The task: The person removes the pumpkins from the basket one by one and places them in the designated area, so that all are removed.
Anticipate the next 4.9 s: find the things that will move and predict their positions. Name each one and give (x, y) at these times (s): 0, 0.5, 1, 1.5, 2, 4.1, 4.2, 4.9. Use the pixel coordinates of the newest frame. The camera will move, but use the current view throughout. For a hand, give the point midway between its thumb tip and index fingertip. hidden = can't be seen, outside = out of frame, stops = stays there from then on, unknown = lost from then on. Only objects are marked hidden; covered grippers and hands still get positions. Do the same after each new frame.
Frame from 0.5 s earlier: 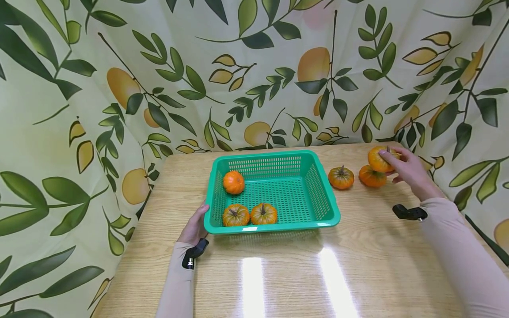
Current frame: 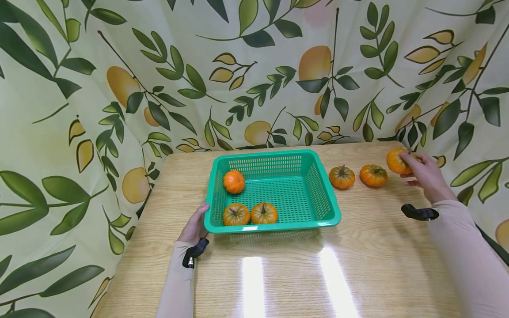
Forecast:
orange-green ribbed pumpkin: (400, 161) (406, 169) (406, 176) (401, 179) (401, 176) stops
right hand: (406, 154) (415, 163) (413, 171) (407, 175) (413, 174) unknown

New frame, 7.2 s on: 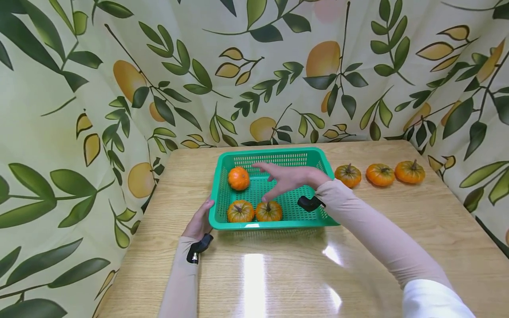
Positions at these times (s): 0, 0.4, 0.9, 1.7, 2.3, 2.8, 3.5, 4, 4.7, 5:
orange-green ribbed pumpkin: (269, 212) (269, 212) (269, 212) (269, 211) (272, 210) (271, 206) (274, 189) (282, 181) (295, 175) (299, 175)
right hand: (258, 184) (259, 196) (260, 202) (262, 212) (264, 211) (263, 204) (268, 184) (277, 175) (291, 168) (296, 167)

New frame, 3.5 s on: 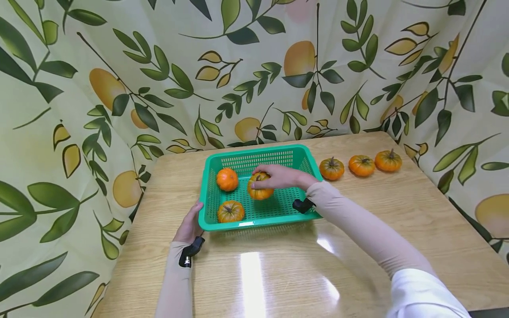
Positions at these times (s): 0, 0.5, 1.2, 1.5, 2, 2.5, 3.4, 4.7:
orange-green ribbed pumpkin: (260, 186) (268, 178) (280, 172) (285, 172) (297, 167) (312, 162) (340, 160) (346, 183)
right hand: (254, 182) (262, 173) (274, 165) (279, 163) (292, 159) (308, 151) (341, 148) (348, 173)

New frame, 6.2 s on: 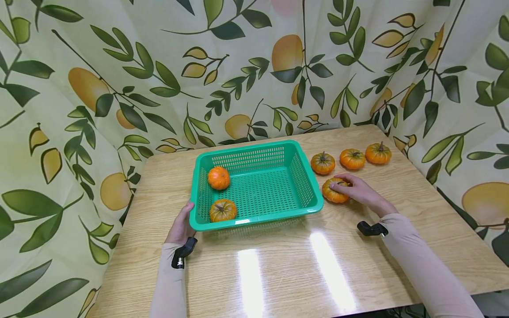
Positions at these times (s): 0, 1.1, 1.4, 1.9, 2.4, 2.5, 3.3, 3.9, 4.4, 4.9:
right hand: (337, 182) (340, 159) (331, 141) (290, 127) (247, 144) (242, 148) (216, 167) (208, 189) (205, 206) (212, 213)

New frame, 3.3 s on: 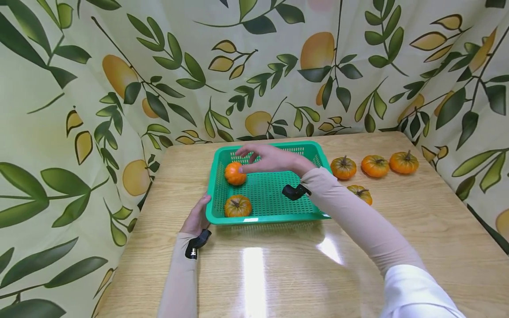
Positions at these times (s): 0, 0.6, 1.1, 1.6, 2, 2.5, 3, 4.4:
orange-green ribbed pumpkin: (238, 207) (238, 207) (238, 207) (236, 207) (237, 207) (239, 207) (243, 206) (258, 192)
right hand: (238, 163) (228, 185) (224, 201) (230, 209) (235, 210) (237, 211) (241, 208) (255, 199)

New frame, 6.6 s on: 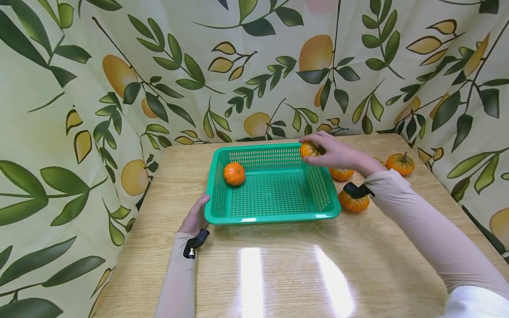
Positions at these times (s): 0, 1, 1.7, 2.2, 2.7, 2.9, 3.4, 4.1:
orange-green ribbed pumpkin: (313, 152) (364, 152) (388, 166) (388, 179) (385, 186) (384, 190) (383, 193) (385, 194)
right hand: (306, 150) (358, 149) (380, 160) (381, 174) (378, 181) (377, 185) (376, 190) (377, 175)

